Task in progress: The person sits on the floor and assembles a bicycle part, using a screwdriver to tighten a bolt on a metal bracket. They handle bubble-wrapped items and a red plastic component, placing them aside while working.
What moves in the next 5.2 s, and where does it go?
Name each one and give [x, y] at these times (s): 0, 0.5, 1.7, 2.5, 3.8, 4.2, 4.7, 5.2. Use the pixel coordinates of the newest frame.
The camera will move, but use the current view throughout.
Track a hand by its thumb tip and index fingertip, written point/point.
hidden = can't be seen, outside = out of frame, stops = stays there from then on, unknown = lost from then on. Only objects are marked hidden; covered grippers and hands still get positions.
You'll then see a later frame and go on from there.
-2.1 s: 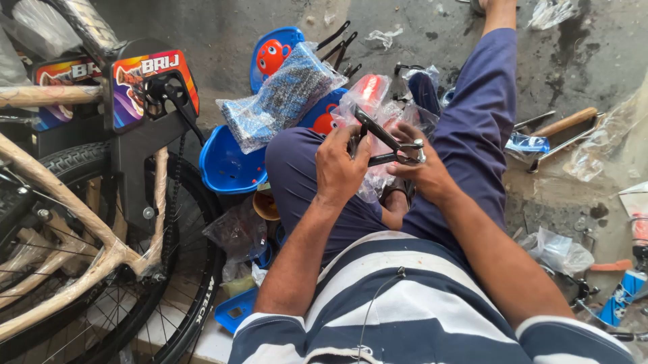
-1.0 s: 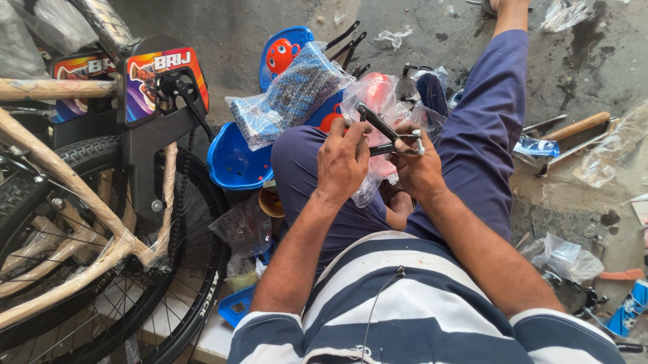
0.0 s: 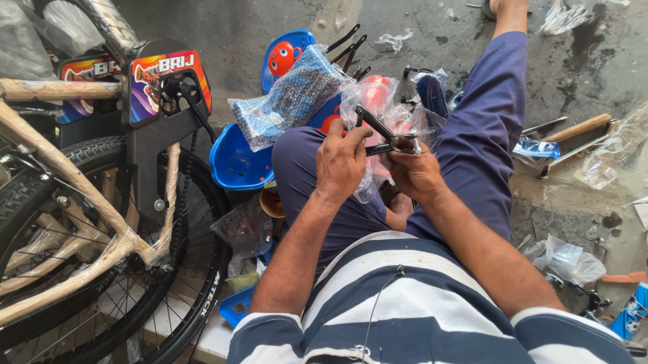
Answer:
left hand: [364, 139]/[368, 130] [375, 142]/[370, 130] [323, 136]/[311, 140] [352, 126]/[361, 118] [372, 149]/[367, 147] [377, 150]/[372, 150] [384, 171]/[374, 166] [376, 162]/[379, 153]
right hand: [393, 151]/[395, 138] [385, 173]/[384, 123] [396, 129]/[404, 127] [397, 143]/[394, 142] [386, 154]/[390, 147] [384, 158]/[382, 149] [387, 150]/[389, 145] [379, 134]/[377, 126]

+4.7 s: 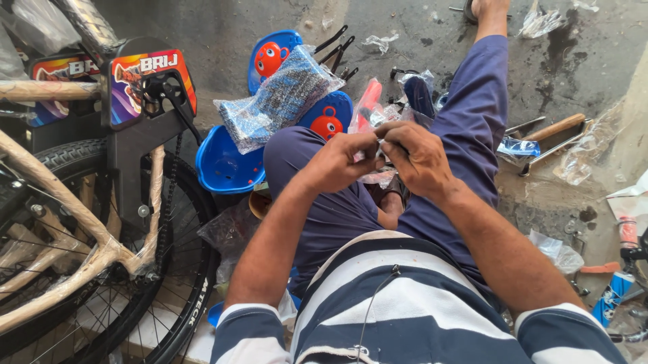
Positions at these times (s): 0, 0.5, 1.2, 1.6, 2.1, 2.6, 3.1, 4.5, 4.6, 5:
left hand: [381, 166]/[371, 162] [374, 158]/[376, 148] [371, 147]/[359, 145] [371, 146]/[358, 146] [372, 145]/[364, 144] [354, 118]/[347, 121] [358, 125]/[345, 129] [373, 168]/[378, 167] [375, 171]/[379, 170] [374, 173]/[373, 158]
right hand: [385, 145]/[387, 140] [376, 130]/[374, 122] [380, 157]/[384, 137] [380, 153]/[386, 146] [387, 147]/[393, 136] [401, 155]/[391, 144] [385, 147]/[383, 144] [381, 159]/[365, 142] [381, 157]/[368, 140] [388, 161]/[381, 152]

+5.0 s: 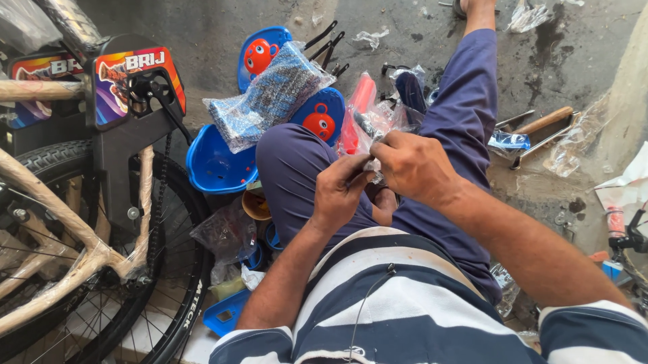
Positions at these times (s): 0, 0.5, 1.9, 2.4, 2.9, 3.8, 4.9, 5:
black metal bracket with plastic-wrapped red part: [373, 131] [374, 139] [381, 137] [380, 137] [381, 144] [378, 138] [381, 139] [385, 136]
left hand: [370, 175]/[369, 160] [373, 194]/[376, 191] [384, 184]/[387, 165] [386, 188]/[385, 170] [368, 176]/[364, 177] [383, 180]/[384, 173] [404, 175]/[400, 167] [402, 176]/[416, 160]
right hand: [384, 163]/[377, 153] [383, 173]/[376, 173] [403, 185]/[396, 168] [400, 180]/[392, 176] [409, 183]/[406, 177] [411, 183]/[403, 179] [406, 186]/[400, 181] [412, 179]/[404, 175]

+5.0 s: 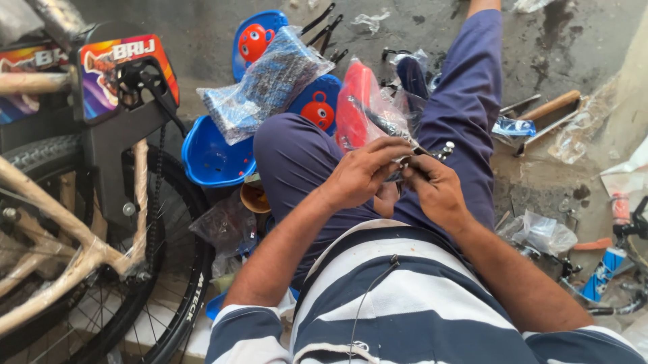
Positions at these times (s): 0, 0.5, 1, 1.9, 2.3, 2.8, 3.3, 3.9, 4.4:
black metal bracket with plastic-wrapped red part: [379, 125] [390, 125] [390, 127] [383, 125] [382, 127] [389, 142] [384, 130] [498, 185] [469, 191]
left hand: [396, 167]/[410, 150] [403, 170]/[410, 160] [391, 173]/[399, 160] [393, 165]/[395, 151] [391, 165]/[387, 160] [378, 156]/[367, 135] [380, 124]/[386, 83] [486, 181]/[501, 135] [482, 191]/[474, 158]
right hand: [407, 169]/[399, 165] [415, 171]/[411, 167] [409, 165]/[408, 152] [405, 166]/[399, 161] [400, 163]/[398, 162] [425, 162]/[427, 143] [484, 170]/[498, 144] outside [544, 169]/[542, 158]

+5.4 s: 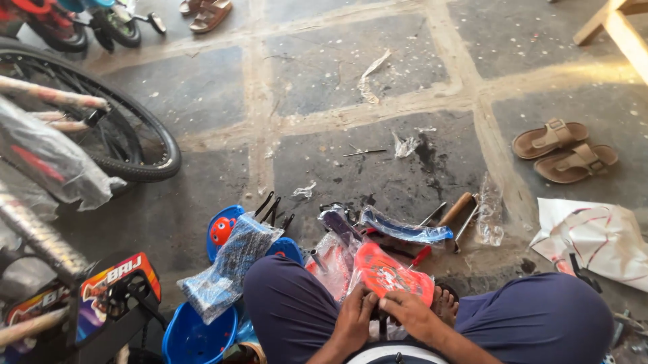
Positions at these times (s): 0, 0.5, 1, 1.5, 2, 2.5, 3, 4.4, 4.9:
black metal bracket with plastic-wrapped red part: [387, 288] [385, 284] [388, 285] [389, 289] [368, 298] [370, 295] [372, 297] [367, 291] [360, 302]
left hand: [374, 295]/[373, 299] [389, 276]/[383, 284] [389, 275]/[384, 284] [389, 274]/[384, 285] [378, 281]/[368, 288] [383, 279]/[373, 287] [383, 279]/[374, 292] [377, 277]/[370, 286] [359, 271]/[361, 277]
right hand: [381, 306]/[383, 315] [396, 292]/[403, 283] [399, 286]/[401, 285] [399, 286]/[403, 288] [392, 291]/[386, 295] [390, 294]/[390, 286] [391, 297]/[392, 286] [394, 298]/[390, 289] [382, 312]/[377, 297]

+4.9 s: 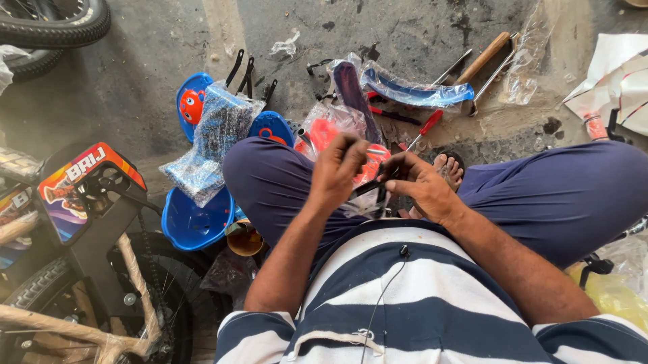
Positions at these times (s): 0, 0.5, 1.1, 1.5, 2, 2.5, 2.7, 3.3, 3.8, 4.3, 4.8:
black metal bracket with plastic-wrapped red part: [367, 174] [365, 172] [366, 177] [367, 174] [365, 172] [366, 171] [366, 171] [370, 161] [381, 176] stops
left hand: [365, 142]/[368, 148] [392, 162]/[393, 154] [357, 160]/[356, 152] [366, 161]/[363, 153] [376, 171]/[377, 162] [379, 171]/[380, 163] [382, 177]/[381, 165] [391, 197]/[381, 150] [382, 162]/[371, 128] stops
right hand: [391, 183]/[385, 167] [401, 154]/[389, 156] [391, 170]/[388, 173] [382, 182]/[377, 186] [378, 181]/[370, 183] [380, 182]/[370, 180] [380, 184]/[370, 181] [386, 174]/[376, 172] [405, 148]/[399, 139] [391, 154]/[388, 142] [389, 155]/[388, 142]

